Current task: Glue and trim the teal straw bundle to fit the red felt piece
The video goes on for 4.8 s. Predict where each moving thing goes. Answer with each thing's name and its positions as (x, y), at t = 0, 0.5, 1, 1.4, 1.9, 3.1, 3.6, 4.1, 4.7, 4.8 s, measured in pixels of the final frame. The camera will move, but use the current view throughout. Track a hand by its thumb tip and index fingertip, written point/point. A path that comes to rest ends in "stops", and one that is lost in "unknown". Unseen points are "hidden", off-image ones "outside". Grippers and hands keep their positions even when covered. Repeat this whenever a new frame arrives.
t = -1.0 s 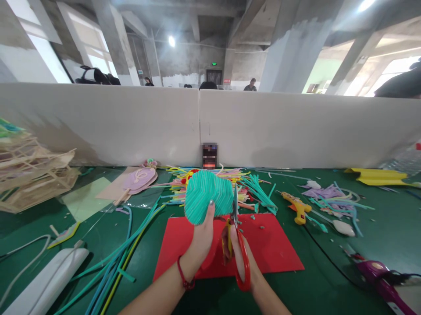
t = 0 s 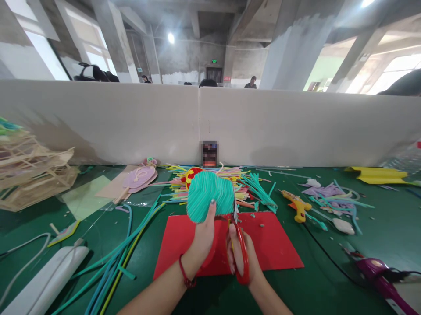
flat teal pipe-cleaner piece: (209, 196) (207, 185) (202, 185) (205, 195) (208, 198) (217, 204) stops
red and yellow scissors: (236, 229) (244, 222) (240, 223) (240, 223) (240, 223) (250, 238) stops
left hand: (212, 201)/(208, 196) (212, 193)/(204, 179) (206, 193)/(201, 179) (198, 190)/(202, 188) (197, 190)/(204, 191) (208, 198)/(218, 194) stops
right hand: (229, 223)/(226, 240) (240, 216)/(232, 230) (237, 219)/(230, 233) (238, 221)/(231, 233) (237, 219)/(230, 233) (242, 250)/(256, 246) (243, 248)/(258, 249) (243, 246)/(255, 246) (242, 247)/(252, 253) (242, 248)/(252, 255)

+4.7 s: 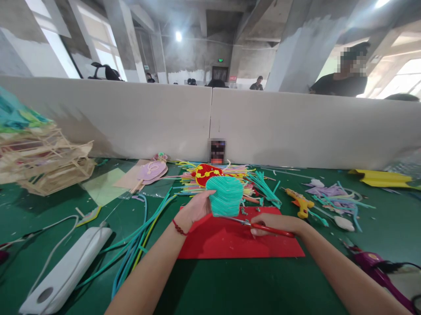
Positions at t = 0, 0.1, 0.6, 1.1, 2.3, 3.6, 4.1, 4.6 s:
right hand: (250, 233)/(258, 240) (250, 233)/(258, 241) (249, 231)/(258, 239) (250, 235)/(263, 234) (249, 241)/(265, 233) (249, 238)/(261, 238) stops

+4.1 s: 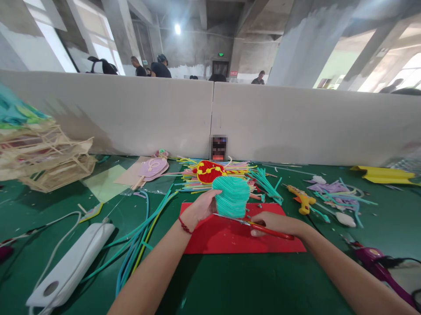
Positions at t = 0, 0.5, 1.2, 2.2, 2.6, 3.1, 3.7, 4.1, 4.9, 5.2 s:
flat teal pipe-cleaner piece: (231, 197) (231, 198) (232, 198) (222, 186) (212, 187) (199, 197) (200, 198) (200, 199) (178, 187) (162, 185)
red and yellow scissors: (254, 226) (254, 226) (255, 226) (272, 238) (305, 235) (364, 280) outside stops
bunch of short teal pipe cleaners: (267, 185) (267, 185) (267, 185) (267, 185) (267, 185) (267, 185) (267, 185) (262, 181) (214, 212) (183, 231)
left hand: (225, 191)/(231, 188) (225, 192)/(231, 189) (225, 192)/(231, 188) (214, 181)/(219, 176) (204, 180)/(208, 176) (191, 193)/(195, 187) (192, 194)/(197, 188) (192, 195)/(198, 190) (167, 190)/(173, 180) (150, 191)/(157, 179)
right hand: (249, 235)/(259, 235) (250, 237)/(262, 234) (250, 240)/(264, 232) (265, 248)/(271, 245) (286, 235)/(284, 227) (306, 243)/(304, 239) (296, 214)/(293, 213) (263, 188)/(274, 189) unknown

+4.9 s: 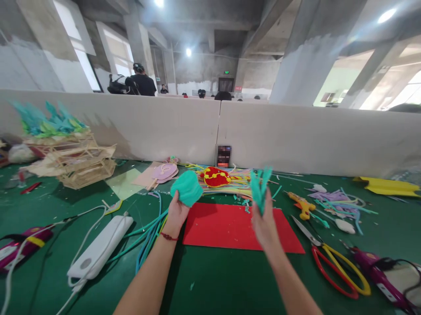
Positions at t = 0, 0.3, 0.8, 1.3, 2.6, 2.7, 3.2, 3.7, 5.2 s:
flat teal pipe-cleaner piece: (187, 188) (174, 186) (196, 192) (190, 193) (208, 204) (209, 204) (198, 195) (197, 197) (199, 199)
bunch of short teal pipe cleaners: (219, 210) (193, 223) (238, 212) (236, 208) (287, 219) (296, 218) (273, 213) (247, 211) (265, 218)
left hand: (179, 190)/(184, 182) (165, 190)/(170, 180) (186, 192)/(191, 186) (179, 193)/(186, 188) (202, 199)/(207, 195) (202, 199)/(207, 195) (188, 195)/(194, 187) (188, 197)/(194, 189) (191, 197)/(195, 191)

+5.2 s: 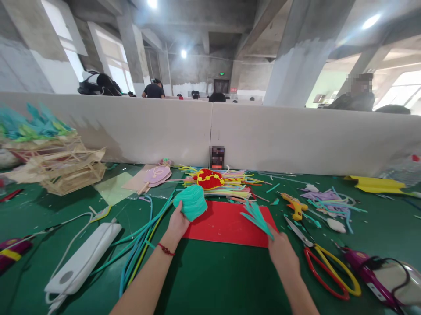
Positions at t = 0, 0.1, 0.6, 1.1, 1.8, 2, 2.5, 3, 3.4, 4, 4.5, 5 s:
flat teal pipe-cleaner piece: (191, 202) (192, 203) (189, 208) (192, 212) (223, 207) (223, 206) (222, 204) (220, 202) (220, 202) (222, 202) (220, 201) (222, 219)
bunch of short teal pipe cleaners: (259, 220) (277, 224) (282, 212) (288, 221) stops
left hand: (183, 200)/(188, 194) (184, 200)/(188, 196) (182, 202)/(184, 202) (187, 207)/(187, 209) (213, 199)/(220, 200) (216, 203)/(219, 201) (216, 204)/(217, 201) (215, 203)/(217, 200) (214, 202)/(217, 198) (214, 202)/(217, 201) (213, 202)/(215, 201) (208, 205)/(208, 200)
right hand: (270, 235)/(266, 224) (287, 240)/(284, 229) (280, 221)/(288, 213) (237, 229)/(237, 214) (232, 210)/(232, 218) (233, 209)/(233, 218) (227, 222)/(228, 228) (268, 196)/(267, 198) (233, 210)/(233, 210) (225, 215)/(226, 220) (243, 208)/(241, 212) (240, 212)/(241, 205)

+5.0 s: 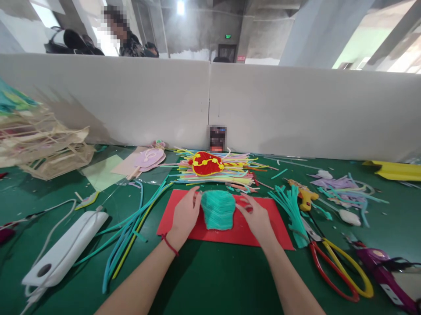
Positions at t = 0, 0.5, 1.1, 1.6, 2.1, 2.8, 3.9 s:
red and yellow pipe-cleaner fan: (207, 164) (207, 164) (207, 164) (207, 164) (207, 164) (205, 157) (235, 166)
left hand: (202, 195)/(202, 189) (193, 199)/(199, 193) (196, 200)/(199, 200) (200, 201)/(203, 197) (198, 201)/(203, 197) (197, 157)/(198, 159) (225, 183)/(227, 190)
right hand: (239, 203)/(240, 194) (242, 208)/(249, 198) (235, 209)/(233, 203) (238, 208)/(234, 206) (237, 208)/(234, 206) (240, 205)/(235, 203) (231, 206)/(226, 214)

